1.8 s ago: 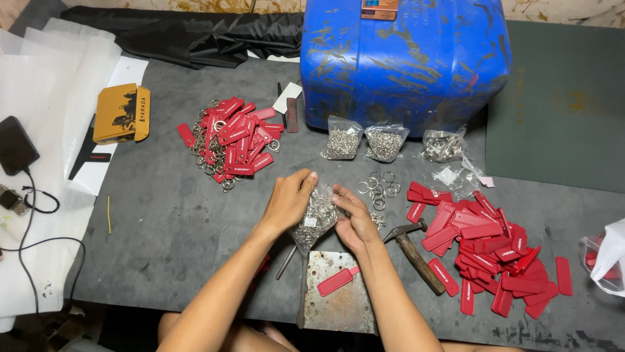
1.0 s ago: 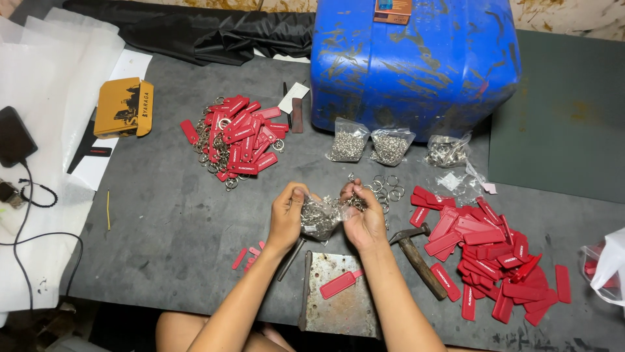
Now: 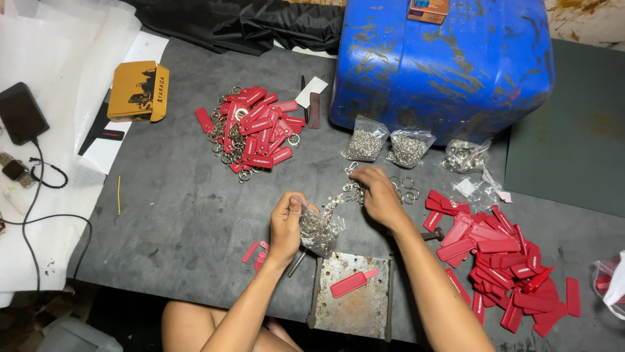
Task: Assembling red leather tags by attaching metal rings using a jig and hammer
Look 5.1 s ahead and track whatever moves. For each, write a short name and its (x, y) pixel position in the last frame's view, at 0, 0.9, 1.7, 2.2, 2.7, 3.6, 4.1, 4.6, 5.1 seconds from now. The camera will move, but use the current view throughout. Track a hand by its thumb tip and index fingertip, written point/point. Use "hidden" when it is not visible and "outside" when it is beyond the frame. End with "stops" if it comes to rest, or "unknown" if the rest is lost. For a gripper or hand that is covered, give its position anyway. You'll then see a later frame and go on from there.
clear plastic bag of metal clasps: (319, 233) (323, 231) (341, 234) (342, 243) (343, 243) (341, 239) (342, 242) (346, 236) (337, 245)
left hand: (294, 195)/(306, 206) (299, 196)/(310, 206) (339, 221)/(346, 207) (343, 214)/(349, 217) (339, 211)/(336, 218) (333, 208)/(331, 216) (336, 207)/(333, 217) (328, 207)/(335, 211) (318, 219)/(329, 222)
right hand: (372, 193)/(350, 178) (394, 198)/(382, 179) (359, 229)/(352, 215) (343, 238)/(350, 226) (340, 241)/(344, 224) (352, 225)/(350, 216) (352, 233)/(352, 218) (366, 217)/(368, 207) (368, 200)/(364, 187)

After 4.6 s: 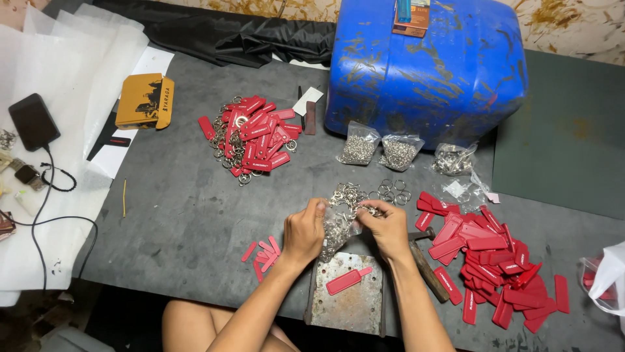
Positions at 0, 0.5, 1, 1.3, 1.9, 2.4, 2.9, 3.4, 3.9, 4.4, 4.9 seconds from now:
clear plastic bag of metal clasps: (337, 230) (329, 239) (331, 238) (330, 237) (329, 240) (332, 245) (334, 247) (333, 245) (360, 239) (448, 181) (453, 165)
left hand: (320, 202)/(327, 206) (310, 213)/(322, 217) (311, 214)/(322, 218) (311, 214)/(323, 218) (314, 218)/(323, 220) (319, 214)/(325, 219) (316, 215)/(325, 220) (316, 214)/(327, 218) (346, 209)/(353, 210) (367, 225)/(370, 212) (335, 249)/(339, 242)
right hand: (357, 214)/(359, 205) (359, 199)/(355, 186) (387, 198)/(369, 184) (374, 197)/(360, 186) (347, 235)/(347, 221) (346, 240)/(349, 237) (368, 210)/(372, 205) (362, 202)/(353, 198) (370, 237)/(370, 227) (465, 171)/(465, 164) (451, 186)/(450, 178)

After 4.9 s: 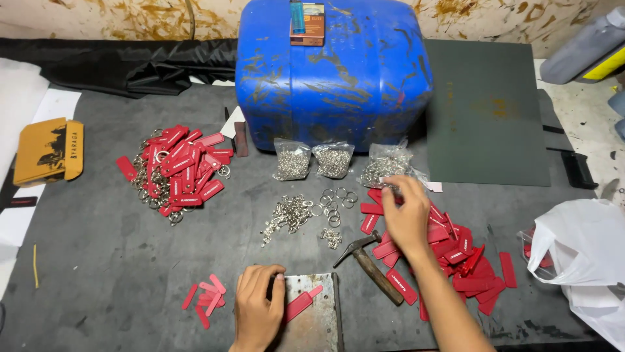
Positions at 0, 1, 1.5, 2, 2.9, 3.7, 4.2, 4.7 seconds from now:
red leather tag: (299, 304) (304, 301) (302, 293) (309, 290) (305, 285) (302, 290) (297, 286) (292, 295)
metal key ring: hidden hidden hidden hidden hidden (314, 278) (296, 288) hidden
left hand: (281, 280)/(283, 271) (276, 312)/(279, 303) (292, 314)/(289, 302) (301, 314)/(296, 301) (301, 294)/(306, 299) (289, 294)/(299, 295) (284, 293)/(296, 293) (294, 297)/(292, 291)
right hand: (387, 192)/(385, 183) (346, 214)/(337, 205) (312, 312)/(306, 296) (317, 304)/(318, 286) (355, 226)/(354, 222) (324, 278)/(320, 278) (305, 240)/(303, 236) (301, 215)/(302, 212)

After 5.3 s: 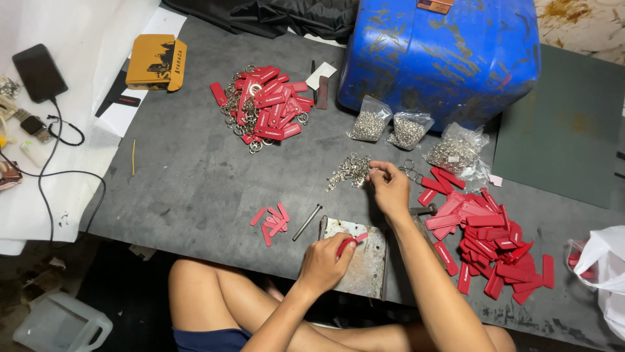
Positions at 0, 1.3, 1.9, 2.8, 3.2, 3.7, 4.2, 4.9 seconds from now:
red leather tag: (346, 244) hidden (365, 252) stops
small tangle of metal clasps: (371, 172) (371, 247) (373, 245) (375, 249) (369, 248) (346, 253) (358, 259) (369, 256)
left hand: (351, 245)/(350, 241) (367, 244)/(369, 245) (371, 246)/(377, 243) (370, 256)/(374, 247) (364, 254)/(368, 242) (340, 232)/(354, 225) (350, 244)/(359, 245) (365, 271)/(369, 265)
right hand: (374, 174)/(371, 166) (377, 245)/(374, 241) (376, 251)/(373, 245) (378, 253)/(383, 250) (374, 250)/(374, 247) (368, 250)/(364, 239) (368, 252)/(362, 248) (378, 246)/(372, 248)

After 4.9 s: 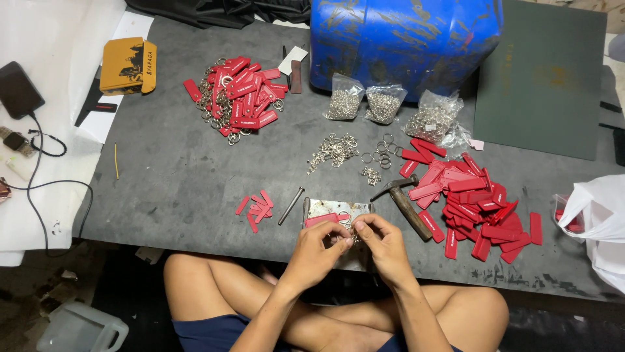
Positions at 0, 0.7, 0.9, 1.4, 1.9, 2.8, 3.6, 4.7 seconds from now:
left hand: (347, 247)/(350, 241) (336, 230)/(339, 228) (338, 235)/(342, 234) (334, 236)/(346, 229) (341, 236)/(344, 227) (336, 229)/(338, 230) (334, 225)/(338, 225) (341, 232)/(344, 223)
right hand: (359, 223)/(354, 225) (351, 243)/(354, 233) (347, 252)/(353, 217) (349, 244)/(352, 222) (350, 243)/(366, 215) (348, 238)/(349, 230) (350, 238)/(352, 225) (359, 234)/(361, 222)

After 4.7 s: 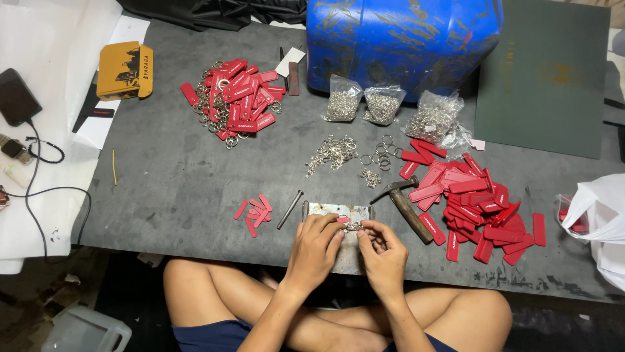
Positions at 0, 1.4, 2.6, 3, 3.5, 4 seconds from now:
small tangle of metal clasps: (353, 228) (352, 231) (351, 231) (343, 233) (347, 234) (343, 250)
left hand: (342, 235)/(344, 226) (341, 237)/(345, 234) (342, 241)/(345, 233) (335, 233)/(340, 229) (338, 242)/(341, 234) (334, 250)/(341, 245)
right hand: (360, 236)/(362, 224) (359, 243)/(361, 237) (355, 246)/(360, 232) (352, 237)/(347, 225) (356, 243)/(355, 236) (354, 256)/(350, 247)

